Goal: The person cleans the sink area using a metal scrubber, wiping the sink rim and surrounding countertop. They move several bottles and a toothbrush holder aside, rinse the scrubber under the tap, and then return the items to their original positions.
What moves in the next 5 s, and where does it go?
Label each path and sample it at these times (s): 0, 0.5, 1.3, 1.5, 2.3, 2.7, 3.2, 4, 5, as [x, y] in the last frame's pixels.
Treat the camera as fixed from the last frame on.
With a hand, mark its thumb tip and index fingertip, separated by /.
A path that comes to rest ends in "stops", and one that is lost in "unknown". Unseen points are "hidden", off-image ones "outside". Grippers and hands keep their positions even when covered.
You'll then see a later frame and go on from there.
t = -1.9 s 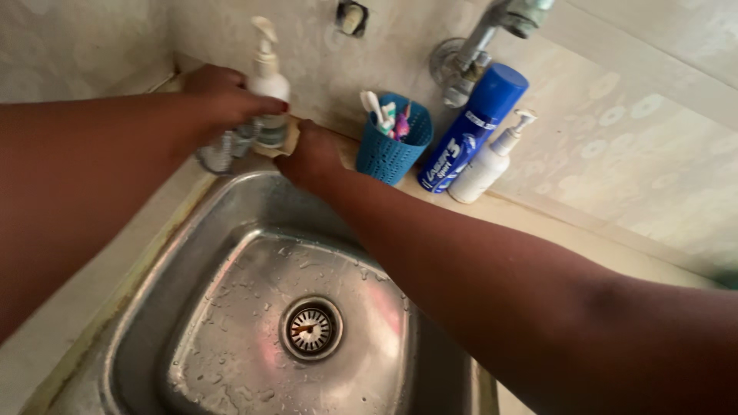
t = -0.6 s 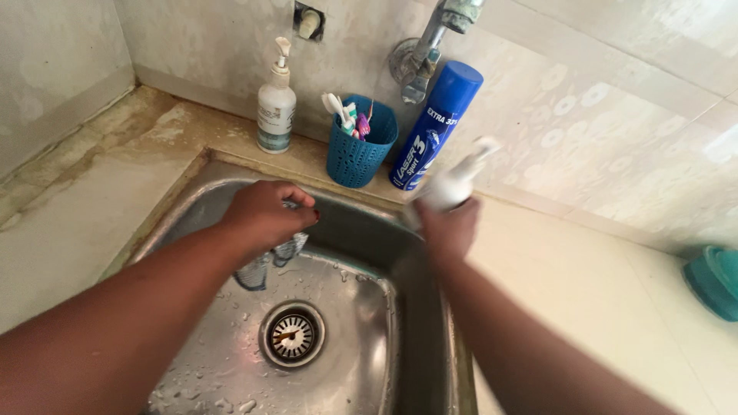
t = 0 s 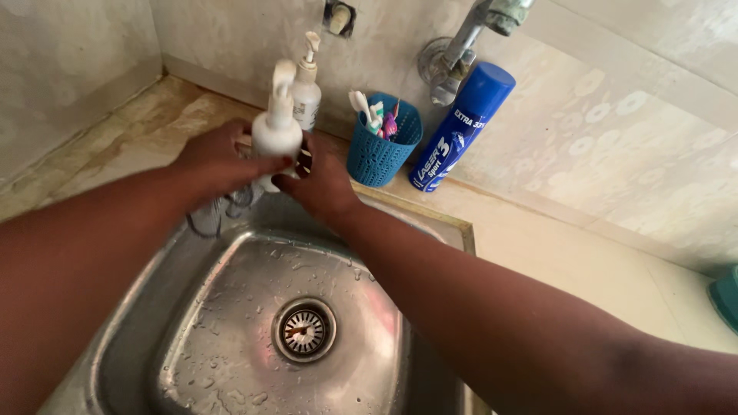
white pump bottle: [277, 134] [242, 94] [264, 99] stops
blue shaving foam can: [461, 128] [461, 128] [461, 135] [464, 143] [429, 152] [340, 101] [334, 112] stops
teal toothbrush holder: [382, 145] [382, 145] [382, 145] [386, 151] [307, 177] [242, 228] [297, 189] [347, 260] outside
silver mesh scrubber cloth: [219, 210] [212, 162] [293, 229] [327, 208] [256, 266] [206, 307] [252, 264] [259, 311] hidden
purple and pink toothbrush: [389, 124] [389, 124] [389, 124] [389, 124] [295, 198] [220, 251] [283, 207] [361, 393] hidden
white and purple toothbrush: [360, 106] [360, 106] [360, 106] [360, 106] [238, 167] [158, 223] [230, 173] [235, 282] hidden
left hand: [285, 166]/[254, 131] [258, 107]/[214, 87] [331, 184]/[308, 154] [362, 177]/[345, 130] [296, 219]/[269, 197] [246, 270]/[212, 250] [287, 236]/[263, 214] [309, 312]/[303, 260] [200, 329]/[192, 296]
right hand: [275, 182]/[292, 136] [348, 207]/[352, 198] [415, 179]/[448, 168] [412, 186]/[445, 176] [347, 207]/[386, 164] [323, 161]/[352, 138] [334, 164]/[357, 148] [364, 241]/[340, 250] [302, 332]/[301, 233]

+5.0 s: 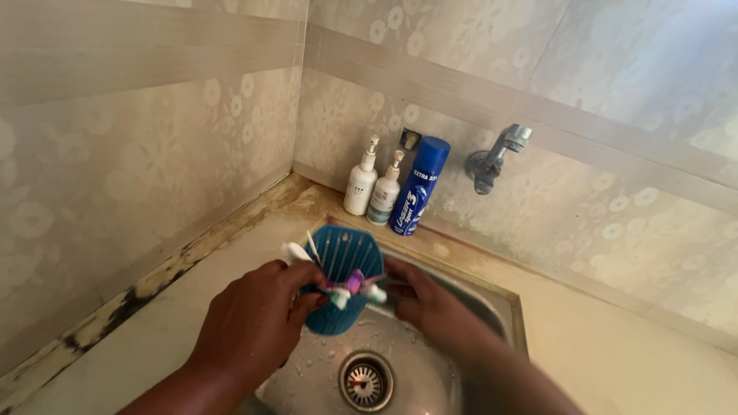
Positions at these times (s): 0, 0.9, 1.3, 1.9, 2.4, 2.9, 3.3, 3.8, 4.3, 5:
teal toothbrush holder: [341, 278] [340, 297] [320, 271] [323, 252] [297, 178] [309, 161] [320, 166] [301, 171] stops
silver mesh scrubber cloth: hidden [231, 284] [212, 254] [213, 254] [254, 214] [281, 187] [297, 171] [307, 292] [306, 319] [302, 356]
red and white toothbrush: hidden hidden hidden [349, 218] [394, 192] [380, 248] [382, 248] [380, 270] [355, 269] [358, 293]
purple and pink toothbrush: [354, 282] [358, 224] [329, 203] [341, 210] [388, 178] [380, 235] [381, 234] [373, 265] [355, 249] [348, 260]
orange and white toothbrush: hidden hidden hidden hidden hidden [412, 235] [414, 236] [384, 231] [361, 238] [358, 245]
metal tongue cleaner: hidden hidden hidden hidden [374, 169] [362, 222] [363, 222] hidden hidden hidden
left hand: [324, 298]/[319, 282] [333, 279]/[340, 267] [318, 248]/[312, 247] [305, 255]/[308, 246] [283, 181]/[278, 175] [298, 166]/[293, 158] [320, 148]/[309, 136] [391, 290]/[379, 263] [371, 274]/[362, 275] [394, 287]/[393, 275]
right hand: [377, 315]/[375, 257] [335, 257]/[348, 210] [313, 238]/[312, 203] [332, 196]/[342, 189] [414, 172]/[411, 179] [402, 228]/[401, 232] [403, 226]/[401, 231] [373, 238]/[374, 236] [370, 226]/[371, 251] [362, 262]/[353, 274]

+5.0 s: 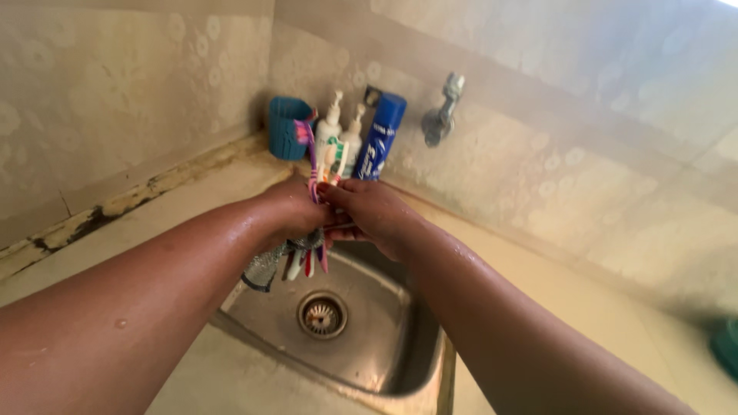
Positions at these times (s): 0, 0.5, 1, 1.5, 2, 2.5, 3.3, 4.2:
silver mesh scrubber cloth: [268, 263] [250, 274] [216, 262] [220, 241] [230, 243] [241, 247] [227, 265] [216, 301]
red and white toothbrush: [321, 219] [316, 223] [291, 204] [298, 184] [299, 183] [311, 178] [325, 91] [289, 106]
purple and pink toothbrush: [314, 190] [309, 201] [283, 185] [289, 169] [289, 170] [284, 174] [244, 187] [254, 219]
orange and white toothbrush: [324, 179] [319, 192] [275, 156] [286, 130] [308, 136] [301, 150] [261, 161] [269, 183]
white and purple toothbrush: hidden hidden hidden [290, 184] [292, 183] [294, 182] [254, 190] [266, 218]
left hand: [350, 215]/[352, 209] [328, 234]/[343, 220] [303, 216]/[312, 210] [315, 199]/[314, 192] [311, 199]/[305, 199] [313, 199]/[293, 215] [271, 201]/[266, 218] [286, 234]/[283, 245]
right hand: [323, 187]/[317, 200] [339, 207]/[327, 206] [315, 188]/[301, 183] [354, 167]/[345, 166] [346, 124]/[334, 139] [337, 132]/[336, 135] [340, 47]/[343, 42] [293, 171]/[287, 186]

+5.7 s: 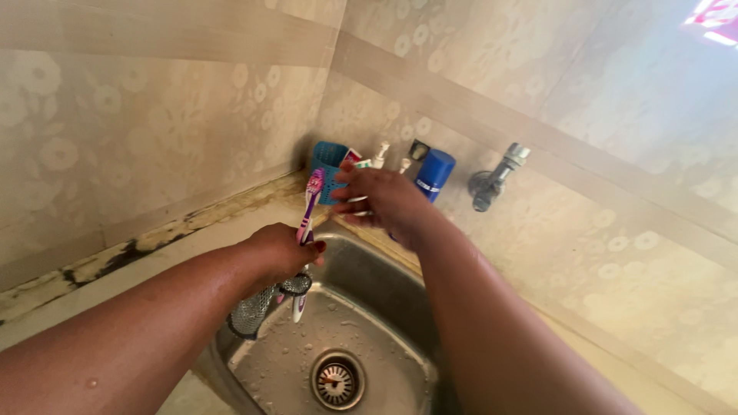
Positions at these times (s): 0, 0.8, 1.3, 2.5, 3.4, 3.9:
silver mesh scrubber cloth: [256, 308] [244, 286] [251, 268] [258, 300] [232, 318] [242, 312]
purple and pink toothbrush: [306, 226] [302, 206] [302, 197] [316, 217] [356, 90] [346, 151]
white and purple toothbrush: [304, 242] [315, 213] [331, 211] [350, 146] stops
metal tongue cleaner: hidden hidden hidden [292, 302] [275, 298] [283, 272]
left hand: [324, 247]/[314, 261] [314, 234]/[300, 240] [316, 216]/[291, 233] [327, 251]/[311, 261] [295, 269]/[284, 285] [304, 250]/[289, 268]
right hand: [352, 185]/[342, 179] [330, 189]/[335, 181] [359, 173]/[364, 165] [338, 165]/[311, 173] [372, 52]/[381, 56] [366, 170]/[359, 171]

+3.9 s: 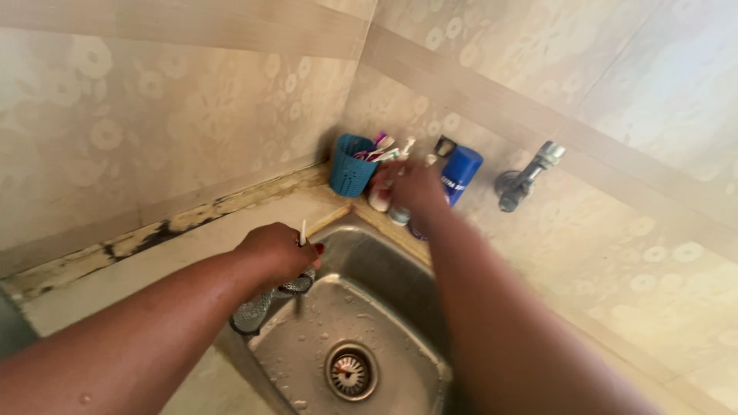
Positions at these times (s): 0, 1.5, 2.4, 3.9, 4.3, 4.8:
silver mesh scrubber cloth: [258, 307] [313, 280] [335, 285] [439, 326] [439, 309] [424, 312]
metal tongue cleaner: [301, 271] [447, 250] [458, 259] stops
metal tap handle: [509, 201] [509, 201] [509, 201] [512, 215] stops
left hand: [323, 251]/[307, 267] [350, 248]/[345, 262] [366, 243]/[365, 257] [461, 308]/[458, 304] [439, 303]/[449, 301] [438, 277]/[442, 286]
right hand: [390, 176]/[383, 176] [459, 267]/[464, 259] [374, 260]/[375, 257] [513, 238]/[516, 218] [518, 225]/[517, 192] [468, 277]/[454, 281]

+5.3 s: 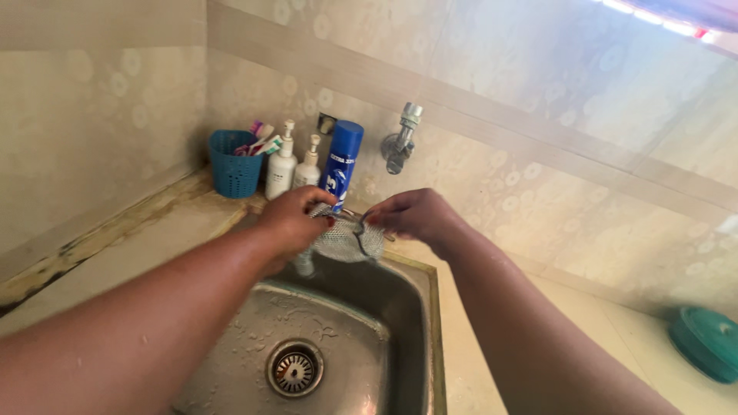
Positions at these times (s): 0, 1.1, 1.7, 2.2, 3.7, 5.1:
silver mesh scrubber cloth: [341, 239] [350, 255] [319, 242] [355, 227] [340, 237] [291, 216]
left hand: [333, 224]/[337, 207] [359, 222]/[345, 226] [329, 173]/[322, 175] [318, 174]/[315, 181] [313, 217]/[295, 217] [270, 201]/[277, 209]
right hand: [374, 219]/[373, 218] [384, 216]/[380, 221] [383, 256]/[376, 248] [421, 190]/[405, 202] [385, 235]/[392, 229] [327, 218]/[317, 229]

